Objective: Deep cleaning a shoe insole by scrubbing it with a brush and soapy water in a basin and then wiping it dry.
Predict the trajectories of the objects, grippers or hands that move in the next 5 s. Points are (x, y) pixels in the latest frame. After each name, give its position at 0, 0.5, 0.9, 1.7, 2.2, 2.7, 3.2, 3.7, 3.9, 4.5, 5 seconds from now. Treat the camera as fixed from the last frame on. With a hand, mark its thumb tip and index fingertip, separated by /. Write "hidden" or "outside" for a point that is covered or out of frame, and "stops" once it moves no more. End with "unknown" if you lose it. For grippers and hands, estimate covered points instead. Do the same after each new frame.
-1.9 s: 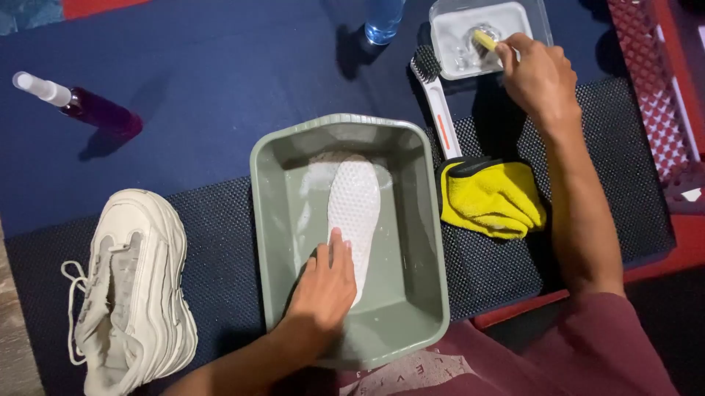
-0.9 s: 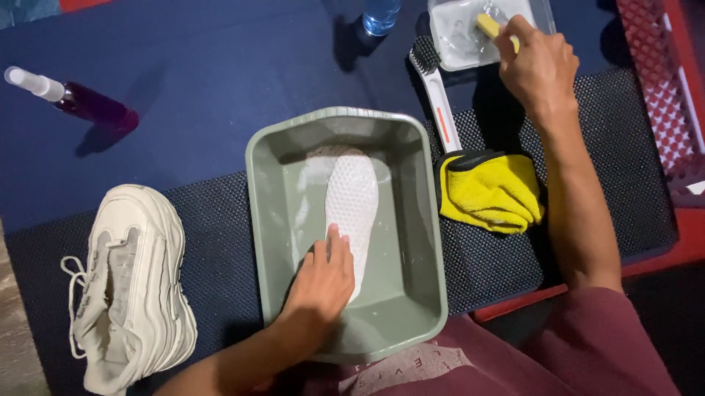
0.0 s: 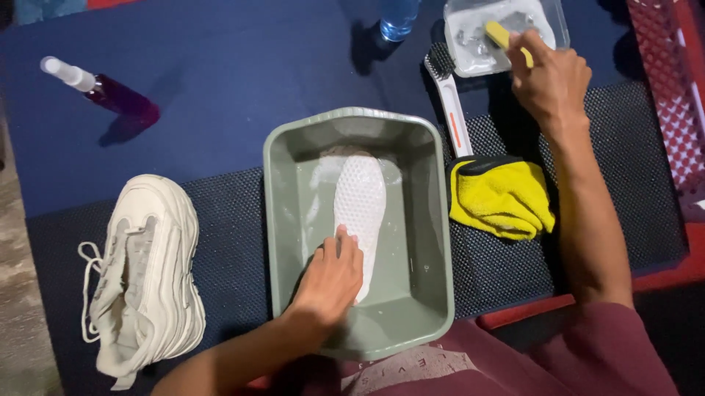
small yellow scrub brush: (504, 38) (510, 39) (519, 38) (522, 41) (526, 42) (372, 208) (358, 174) (353, 172) (355, 180) (344, 192) (346, 183)
left hand: (348, 292)/(353, 238) (351, 294)/(350, 247) (342, 270)/(350, 252) (338, 279)/(346, 255) (337, 283)/(351, 249) (342, 279)/(346, 257) (333, 286)/(344, 263) (330, 283)/(343, 242) (331, 280)/(341, 240) (346, 293)/(346, 236) (350, 300)/(348, 234)
right hand: (511, 46)/(519, 49) (518, 54)/(522, 53) (527, 52)/(528, 52) (527, 55)/(530, 55) (534, 53)/(535, 44) (415, 209)/(398, 195) (384, 181)/(375, 163) (370, 180)/(370, 161) (389, 180)/(383, 166) (375, 202)/(384, 195) (375, 187)/(367, 168)

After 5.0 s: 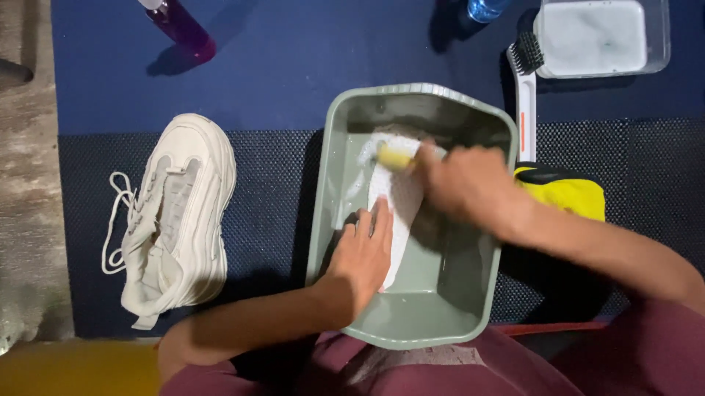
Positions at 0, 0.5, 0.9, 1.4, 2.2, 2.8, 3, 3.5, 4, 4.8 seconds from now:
small yellow scrub brush: (402, 161) (403, 157) (403, 153) (416, 144) (403, 165) (384, 207) (393, 174) (401, 158) (405, 156) (403, 178)
left hand: (375, 281)/(387, 214) (373, 285)/(388, 214) (372, 278)/(386, 214) (366, 266)/(387, 213) (378, 284)/(381, 225) (377, 252)/(380, 237) (367, 260)/(378, 235) (357, 275)/(375, 233) (361, 266)/(382, 223) (365, 274)/(377, 226)
right hand: (434, 171)/(426, 150) (436, 161)/(433, 148) (424, 189)/(429, 180) (446, 156)/(449, 158) (414, 181)/(437, 171) (402, 217)/(416, 204) (422, 185)/(424, 174) (432, 169)/(434, 146) (416, 170)/(439, 158) (439, 183)/(435, 174)

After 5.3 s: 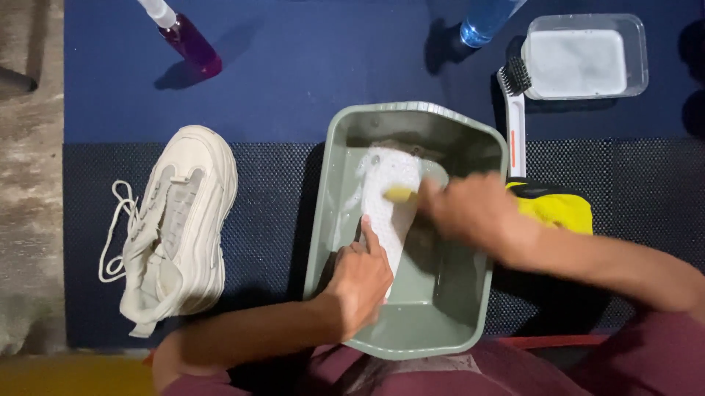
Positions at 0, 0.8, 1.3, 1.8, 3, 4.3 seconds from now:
small yellow scrub brush: (405, 195) (406, 234) (409, 241) (406, 232) (400, 194) (389, 191)
white shoe insole: (387, 221) (386, 223) (387, 223) (387, 221) (386, 220) (367, 217)
right hand: (439, 198)/(437, 187) (438, 232)/(429, 218) (441, 241)/(440, 225) (433, 229)/(432, 214) (418, 204)/(431, 200) (420, 207)/(417, 193)

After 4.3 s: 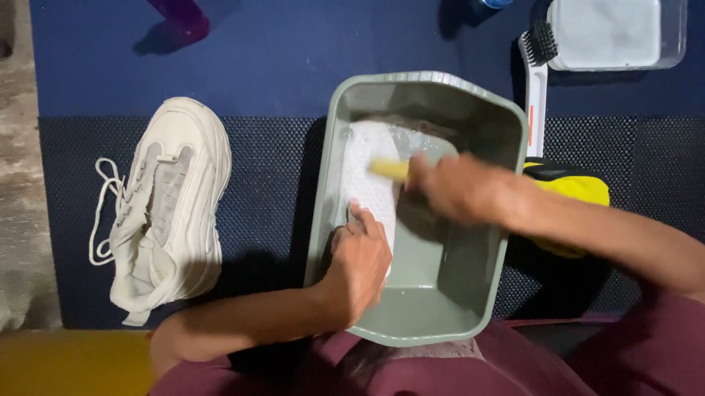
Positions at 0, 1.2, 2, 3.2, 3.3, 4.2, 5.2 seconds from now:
small yellow scrub brush: (394, 171) (413, 131) (387, 181) (378, 161) (381, 150) (373, 172) (392, 181)
left hand: (378, 275)/(362, 225) (368, 267)/(361, 226) (361, 256)/(373, 220) (378, 246)/(369, 253) (378, 247)/(371, 252) (367, 262)/(373, 255) (369, 253)/(369, 263)
right hand: (428, 189)/(424, 173) (429, 141)/(450, 132) (409, 192)/(423, 188) (413, 172)/(427, 176) (424, 162)/(437, 170) (398, 185)/(404, 178) (421, 202)/(427, 183)

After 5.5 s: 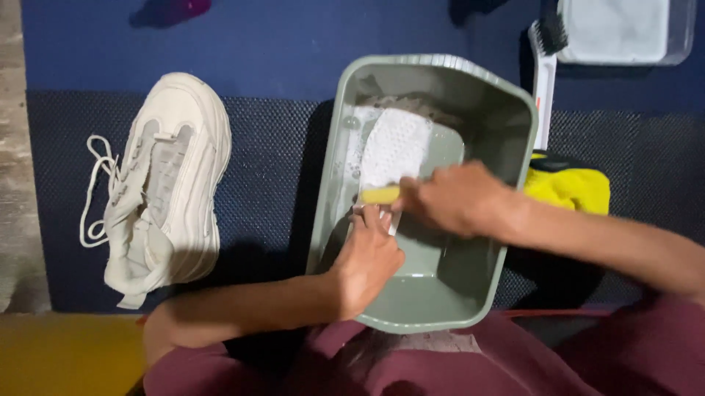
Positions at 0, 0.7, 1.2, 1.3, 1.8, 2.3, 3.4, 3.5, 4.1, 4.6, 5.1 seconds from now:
small yellow scrub brush: (386, 195) (384, 170) (381, 162) (373, 183) (371, 203) (383, 204) (396, 206) (421, 148) (415, 185) (413, 166) (411, 167)
left hand: (376, 236)/(371, 245) (376, 253)/(377, 258) (378, 255)/(381, 263) (376, 258)/(378, 267) (376, 257)/(376, 269) (376, 259)/(380, 269) (380, 256)/(383, 264) (374, 257)/(380, 267) (373, 260)/(380, 270) (371, 264)/(380, 267) (376, 260)/(381, 269)
right hand: (415, 204)/(426, 206) (423, 182)/(435, 179) (426, 177)/(439, 182) (417, 168)/(433, 169) (410, 215)/(405, 199) (398, 215)/(406, 200) (445, 208)/(456, 199) (445, 155)/(468, 145) (455, 189)/(475, 172) (445, 180)/(459, 173) (440, 178)/(460, 172)

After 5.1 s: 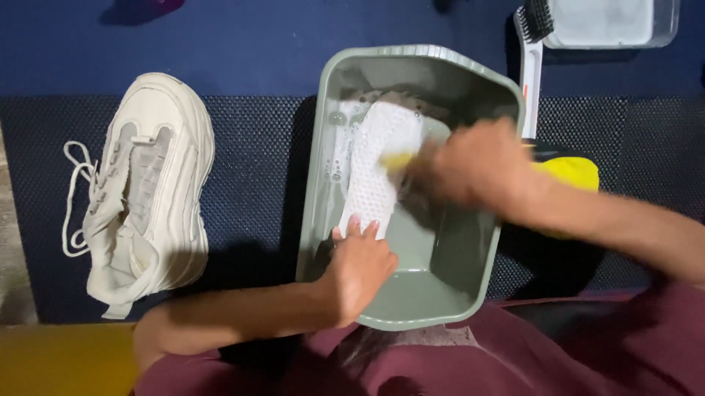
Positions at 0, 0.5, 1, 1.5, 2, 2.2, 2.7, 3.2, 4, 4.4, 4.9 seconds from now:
small yellow scrub brush: (401, 161) (385, 133) (378, 125) (374, 127) (374, 134) (368, 154) (370, 166) (374, 170) (376, 174) (364, 202) (372, 204)
right hand: (430, 171)/(450, 165) (400, 148)/(425, 130) (429, 132)/(441, 132) (397, 147)/(429, 141) (394, 152)/(421, 146) (405, 176)/(430, 168) (393, 182)/(418, 172) (389, 185)/(420, 179) (416, 184)/(420, 170) (394, 217)/(407, 204) (395, 219)/(420, 207)

